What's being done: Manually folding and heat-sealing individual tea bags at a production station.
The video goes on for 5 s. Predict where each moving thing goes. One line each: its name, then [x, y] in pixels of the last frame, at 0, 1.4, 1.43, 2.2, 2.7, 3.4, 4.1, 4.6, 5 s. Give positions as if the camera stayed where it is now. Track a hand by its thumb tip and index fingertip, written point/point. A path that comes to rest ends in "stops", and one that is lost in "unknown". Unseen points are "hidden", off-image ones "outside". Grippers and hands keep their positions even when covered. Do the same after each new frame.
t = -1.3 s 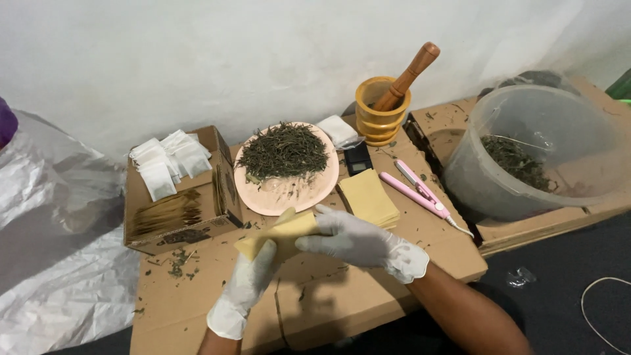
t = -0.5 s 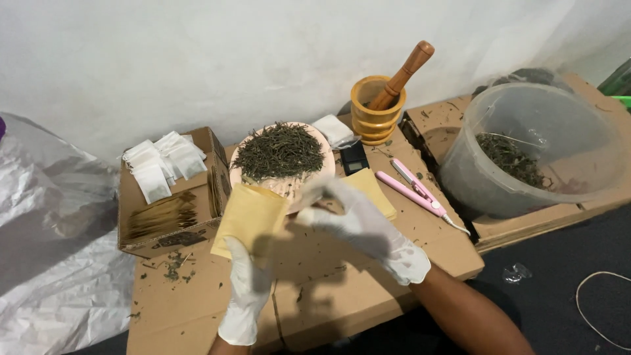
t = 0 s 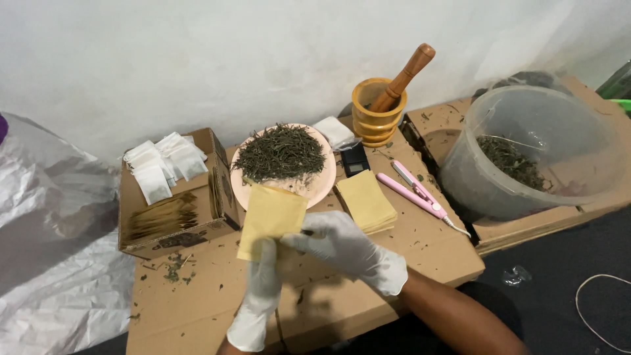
tan kraft paper pouch: [272, 224] [292, 255] [292, 253] [297, 263] [292, 255] [261, 231] [263, 232] [286, 240] [299, 248]
pink flat-iron heat sealer: [415, 192] [415, 192] [415, 192] [415, 192] [415, 192] [406, 190] [413, 188] [389, 212] [321, 229]
left hand: [265, 242]/[283, 224] [280, 240]/[285, 237] [279, 239]/[285, 236] [280, 231]/[278, 221] [274, 236]/[280, 223] [247, 229]/[249, 228] [250, 227]/[253, 223] [275, 235]/[271, 249] [291, 238]/[289, 245]
right hand: [285, 241]/[280, 237] [297, 234]/[312, 241] [297, 234]/[314, 242] [295, 232]/[306, 239] [296, 216]/[316, 233] [396, 179]/[399, 171] [407, 198]/[423, 190] [385, 230]/[389, 214] [321, 246]/[319, 213]

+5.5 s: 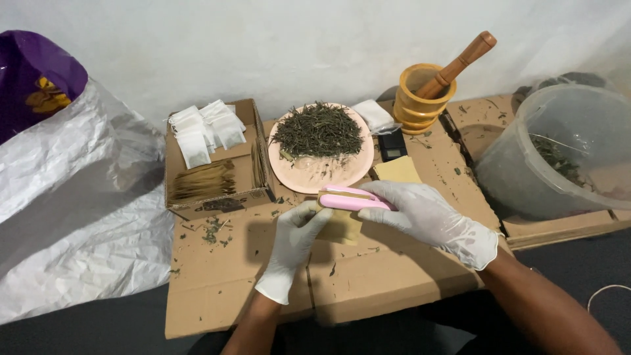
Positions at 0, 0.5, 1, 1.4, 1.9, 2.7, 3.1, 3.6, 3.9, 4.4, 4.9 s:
pink flat-iron heat sealer: [358, 200] [357, 202] [356, 210] [355, 208] [356, 203] [346, 203] [344, 203] [346, 207] [340, 209] [346, 205] [342, 208]
left hand: [335, 210]/[333, 214] [335, 211]/[331, 220] [326, 222]/[316, 181] [315, 217]/[308, 177] [312, 216]/[297, 176] [319, 224]/[313, 187] [321, 221]/[317, 188] [322, 224]/[318, 194] [323, 221]/[319, 198] [319, 222]/[317, 195] [315, 221]/[316, 197]
right hand: [357, 213]/[352, 190] [356, 213]/[352, 195] [357, 220]/[353, 206] [356, 215]/[355, 208] [355, 209]/[362, 208] [348, 211]/[344, 204] [348, 212]/[349, 205] [348, 215]/[346, 197] [346, 219]/[342, 201] [349, 215]/[344, 196] [346, 219]/[343, 200]

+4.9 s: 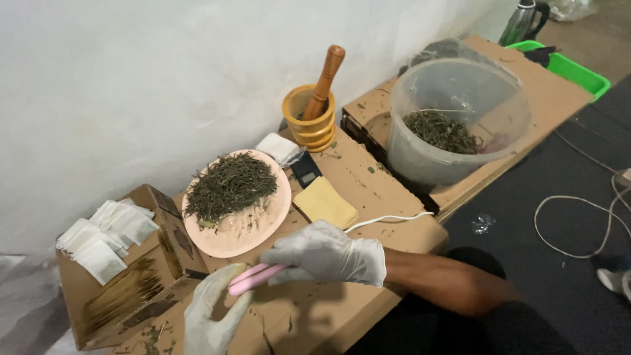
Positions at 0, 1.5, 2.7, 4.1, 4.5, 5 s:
tan kraft paper pouch: [261, 294] [252, 295] [259, 299] [268, 291] [268, 293] [274, 291]
left hand: [248, 292]/[240, 268] [247, 292]/[251, 274] [246, 292]/[247, 278] [263, 284]/[260, 293] [267, 281]/[265, 285] [264, 280]/[267, 290]

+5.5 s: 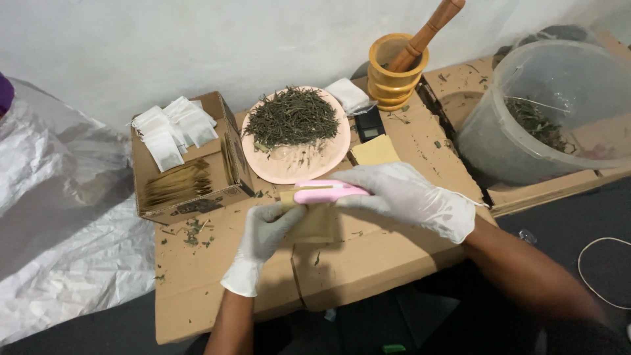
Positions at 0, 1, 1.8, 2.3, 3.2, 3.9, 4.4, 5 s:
tan kraft paper pouch: [310, 218] [300, 227] [301, 215] [321, 218] [311, 217] [303, 204] [303, 186] [305, 194]
pink flat-iron heat sealer: [333, 192] [437, 135] [421, 140] [418, 140] [419, 140] [425, 155] stops
left hand: [309, 207]/[306, 223] [295, 225]/[288, 240] [294, 216]/[294, 222] [324, 211]/[319, 219] [310, 217]/[307, 212] [296, 199]/[303, 212] [301, 188]/[303, 198] [304, 191]/[306, 198]
right hand: [336, 202]/[329, 181] [436, 145]/[447, 145] [419, 156]/[434, 147] [414, 156]/[431, 148] [415, 156]/[433, 149] [437, 133]/[442, 119] [326, 203]/[329, 199] [314, 200]/[322, 211]

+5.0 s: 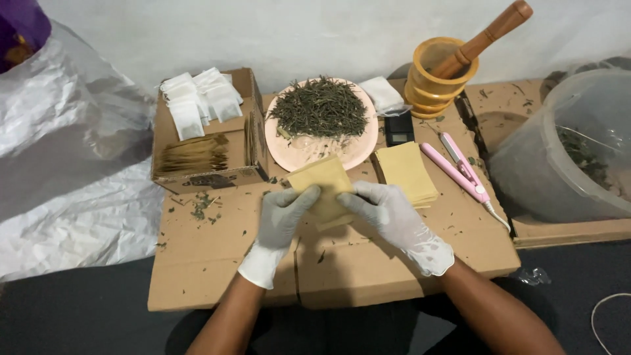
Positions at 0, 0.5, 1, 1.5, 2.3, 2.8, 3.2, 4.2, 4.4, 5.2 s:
tan kraft paper pouch: [323, 191] [338, 191] [338, 232] [223, 142] [201, 132] [199, 137] [200, 143] hidden hidden hidden
left hand: [323, 187]/[323, 195] [334, 201]/[333, 204] [332, 228]/[335, 215] [204, 139]/[213, 126] [180, 121]/[182, 122] [176, 135]/[181, 136] [183, 131]/[181, 139] [313, 228]/[310, 224] stops
right hand: [332, 199]/[339, 212] [356, 189]/[354, 189] [345, 226]/[362, 227] [425, 172]/[415, 153] [477, 150]/[465, 140] [468, 152]/[460, 144] [464, 153]/[455, 144] [324, 216]/[320, 209] stops

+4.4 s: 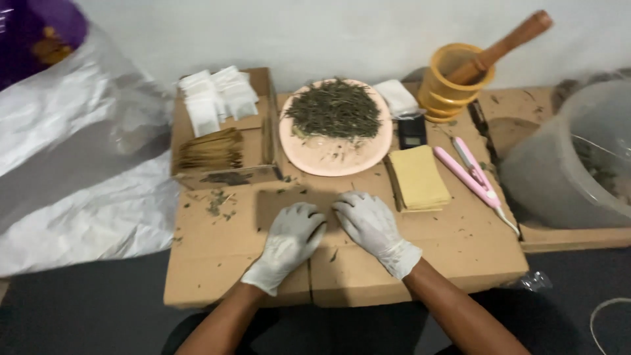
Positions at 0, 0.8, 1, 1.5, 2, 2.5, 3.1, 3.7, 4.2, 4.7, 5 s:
white tea bag: [204, 117] [204, 117] [204, 117] [204, 117] [214, 104] [208, 101] [203, 94] [326, 147] [368, 172] [379, 202] [389, 203]
left hand: [324, 230]/[323, 220] [323, 230]/[321, 223] [314, 224]/[314, 217] [204, 103]/[191, 102] [205, 127]/[198, 112] [208, 122]/[194, 117] [214, 88]/[203, 96] [329, 170]/[319, 165] [347, 197]/[327, 205] [376, 214]/[344, 170] [374, 204]/[344, 160]
right hand: [338, 213]/[335, 207] [338, 216]/[334, 209] [337, 217]/[334, 211] [338, 213]/[332, 206] [339, 210]/[332, 204] [337, 211]/[331, 205] [338, 213]/[332, 207] [323, 181]/[330, 142] [373, 155]/[366, 157] [374, 179]/[369, 183] [380, 183]/[375, 191]

